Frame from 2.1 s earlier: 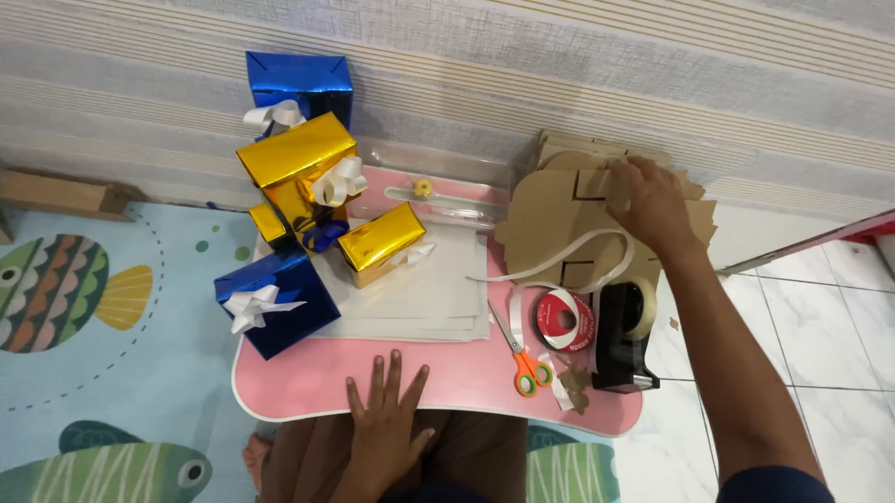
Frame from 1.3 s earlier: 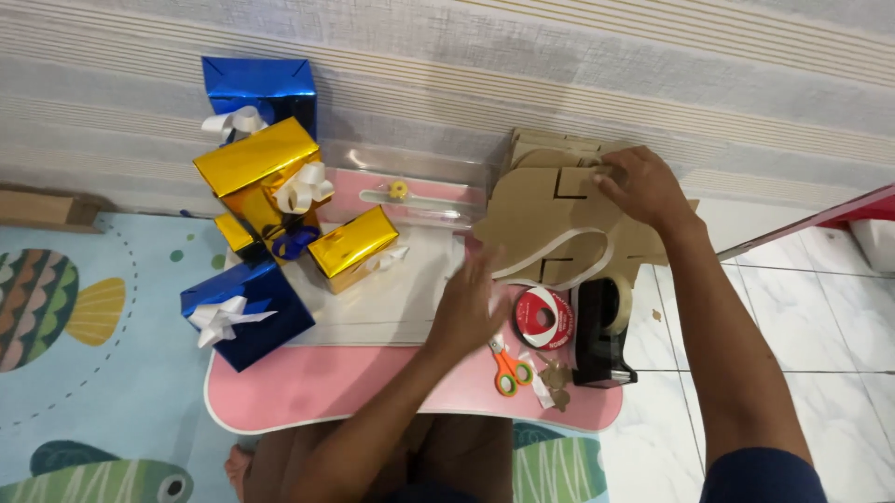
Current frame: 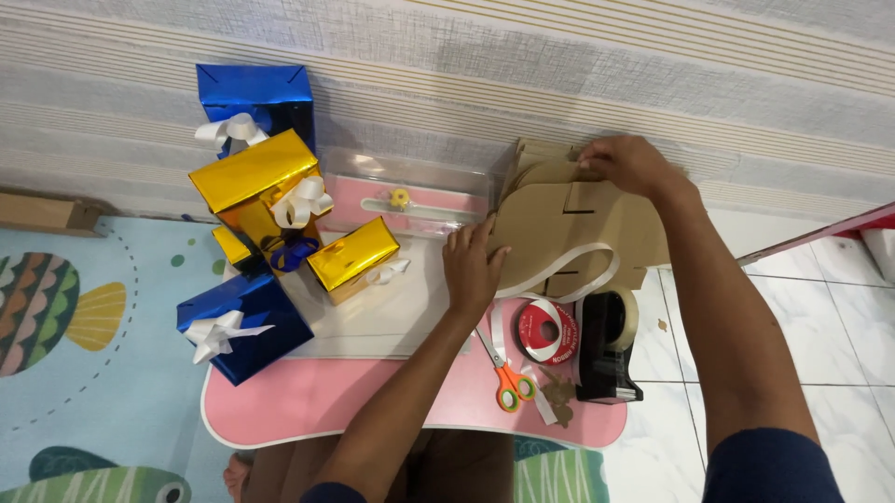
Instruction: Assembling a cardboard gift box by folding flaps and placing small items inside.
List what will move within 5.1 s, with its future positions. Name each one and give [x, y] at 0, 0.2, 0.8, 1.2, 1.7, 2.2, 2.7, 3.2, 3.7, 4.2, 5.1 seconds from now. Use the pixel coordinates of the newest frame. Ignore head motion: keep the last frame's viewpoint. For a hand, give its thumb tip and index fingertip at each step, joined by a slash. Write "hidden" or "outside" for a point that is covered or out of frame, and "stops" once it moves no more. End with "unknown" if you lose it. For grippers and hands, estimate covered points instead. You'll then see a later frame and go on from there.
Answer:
brown die-cut cardboard box blank: [582, 238] [591, 240] [594, 244] [600, 238] [662, 155] [749, 297] [455, 429] [431, 433] [441, 430] [460, 424] [453, 412]
orange-handled scissors: [508, 376] [508, 376] [508, 376] [508, 376] [508, 376] [508, 376] [508, 378] [507, 381] [523, 398] [558, 369] [556, 378]
left hand: [508, 249]/[494, 218] [512, 250]/[501, 216] [508, 259]/[497, 222] [542, 344]/[542, 306] [539, 345]/[532, 304] [476, 388]/[473, 343] [392, 474]/[399, 430] [375, 489]/[377, 449] [381, 489]/[386, 447] [407, 465]/[409, 427] [404, 438]/[395, 391]
right hand: [585, 167]/[581, 165] [577, 165]/[577, 159] [619, 223]/[619, 205] [629, 211]/[626, 193] [744, 138]/[740, 132] [827, 386]/[824, 406] [525, 412]/[518, 388] [499, 418]/[523, 378] [513, 418]/[554, 380] [544, 386]/[571, 367] [504, 420]/[510, 381]

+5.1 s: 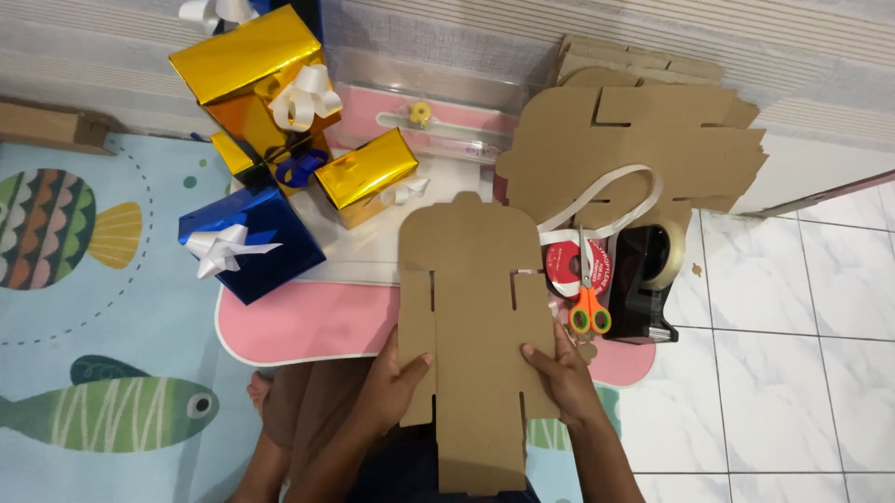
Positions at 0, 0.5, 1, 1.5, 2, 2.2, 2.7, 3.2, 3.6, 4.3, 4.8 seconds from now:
brown die-cut cardboard box blank: [477, 342] [487, 346] [499, 333] [503, 336] [502, 338] [500, 341] [497, 323] [490, 323] [492, 328] [491, 337] [498, 326]
left hand: [427, 362]/[419, 318] [462, 406]/[441, 334] [462, 383]/[463, 326] [480, 386]/[481, 335] [491, 376]/[483, 349] [491, 375]/[482, 352] [496, 382]/[447, 310] [472, 370]/[446, 288] [456, 363]/[476, 304] [474, 350]/[482, 344] [463, 315]/[484, 315]
right hand: [529, 351]/[537, 315] [518, 381]/[533, 334] [576, 351]/[544, 311] [547, 373]/[523, 334] [512, 362]/[510, 357] [510, 362]/[508, 353] [513, 356]/[529, 314] [545, 344]/[550, 304] [543, 353]/[540, 316] [517, 348]/[511, 344] [603, 374]/[553, 310]

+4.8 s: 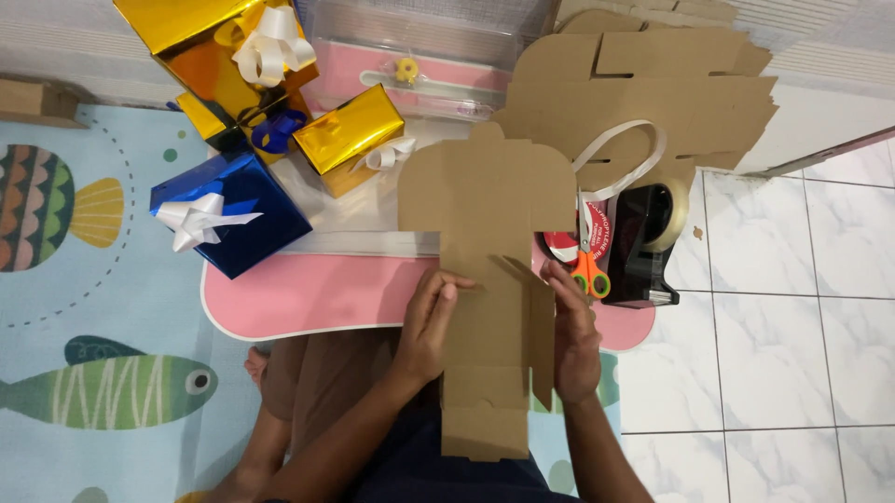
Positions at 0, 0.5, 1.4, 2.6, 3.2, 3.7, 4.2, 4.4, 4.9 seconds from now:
brown die-cut cardboard box blank: [488, 296] [497, 320] [495, 343] [532, 297] [490, 247] [531, 225] [531, 230] [534, 224] [543, 221]
left hand: [451, 286]/[474, 285] [478, 348]/[478, 278] [444, 478]/[468, 340] [522, 414]/[507, 266] [510, 359]/[449, 247] [509, 338]/[445, 255] [510, 337]/[473, 260] stops
right hand: [598, 342]/[546, 277] [575, 341]/[530, 291] [533, 469]/[521, 383] [543, 397]/[619, 271] [556, 353]/[545, 308] [540, 342]/[535, 314] [544, 351]/[532, 330] [537, 352]/[531, 328] [537, 345]/[532, 317]

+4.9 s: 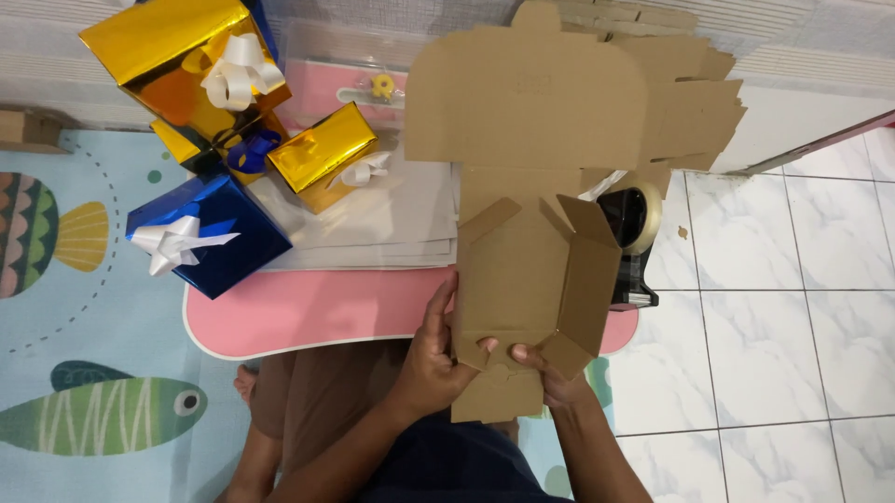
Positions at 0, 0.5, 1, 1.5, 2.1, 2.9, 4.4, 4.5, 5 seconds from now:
brown die-cut cardboard box blank: [520, 231] [480, 219] [493, 224] [487, 226] [541, 235] [459, 214] [446, 199] [455, 201] [529, 302]
left hand: [489, 349]/[454, 275] [480, 333]/[446, 274] [487, 337]/[455, 280] [485, 343]/[455, 285] [493, 359]/[465, 285] [473, 330]/[451, 284] [467, 351]/[437, 299] [471, 356]/[444, 303] [497, 430]/[466, 297]
right hand: [521, 354]/[516, 325] [560, 335]/[569, 291] [511, 334]/[505, 308] [507, 333]/[503, 317] [515, 339]/[509, 314] [564, 334]/[562, 306] [611, 300]/[621, 266] [610, 305]/[620, 269] [606, 326]/[597, 270]

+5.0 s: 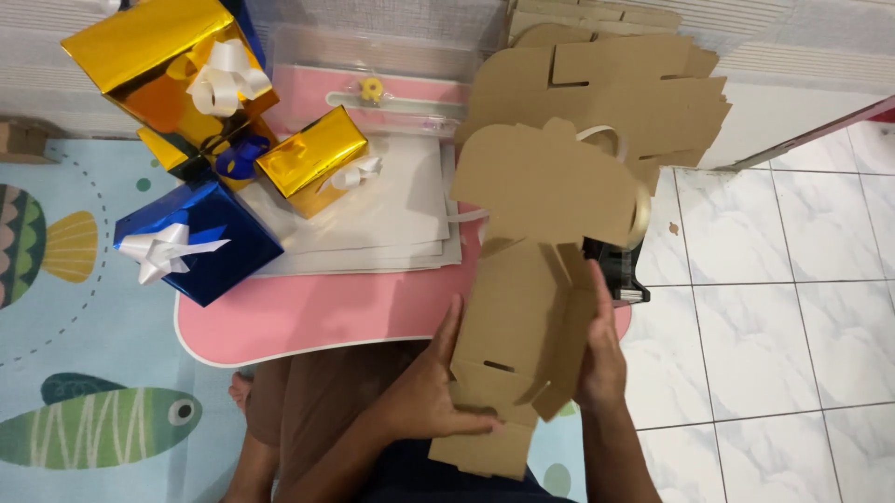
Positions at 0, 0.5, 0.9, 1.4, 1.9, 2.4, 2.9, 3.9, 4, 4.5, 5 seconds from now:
brown die-cut cardboard box blank: [520, 300] [491, 319] [477, 317] [468, 323] [453, 320] [443, 332] [442, 334] [443, 339] [443, 340] [452, 342] [442, 323]
left hand: [491, 430]/[457, 297] [454, 418]/[453, 299] [430, 397]/[444, 290] [426, 400]/[439, 299] [420, 395]/[422, 295] [431, 402]/[423, 301] [420, 316]/[435, 307] [444, 327]/[452, 322] [444, 329]/[453, 325] [452, 333]/[460, 330] [436, 291]/[442, 287]
right hand: [596, 322]/[587, 267] [561, 327]/[534, 284] [531, 330]/[512, 285] [520, 327]/[500, 296] [503, 318]/[481, 286] [489, 323]/[468, 297] [486, 320]/[464, 302] [442, 246]/[445, 203] [442, 241]/[444, 196] [467, 245]/[474, 190] [473, 255]/[473, 249]

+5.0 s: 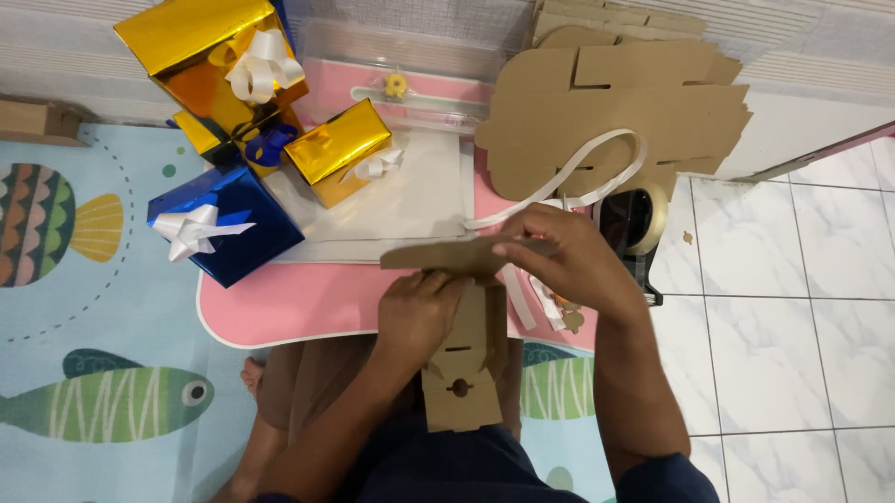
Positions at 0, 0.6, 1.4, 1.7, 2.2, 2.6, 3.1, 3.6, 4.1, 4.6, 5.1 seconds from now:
brown die-cut cardboard box blank: [464, 319] [462, 311] [455, 320] [457, 323] [455, 302] [455, 282] [470, 324] [450, 277] stops
left hand: [458, 287]/[464, 284] [454, 261]/[447, 265] [431, 272]/[390, 237] [431, 271]/[411, 260] [417, 260]/[379, 215] [419, 246]/[357, 203] [437, 286]/[434, 258] [413, 233]/[406, 237] [407, 235]/[409, 238] [412, 218]/[409, 218] [430, 219]/[414, 229]
right hand: [499, 253]/[500, 246] [490, 255]/[488, 243] [509, 280]/[502, 266] [513, 282]/[504, 272] [508, 257]/[538, 210] [486, 242]/[517, 202] [500, 274]/[514, 270] [475, 229]/[486, 222] [474, 235]/[474, 231] [471, 229]/[472, 225] [471, 228]/[472, 223]

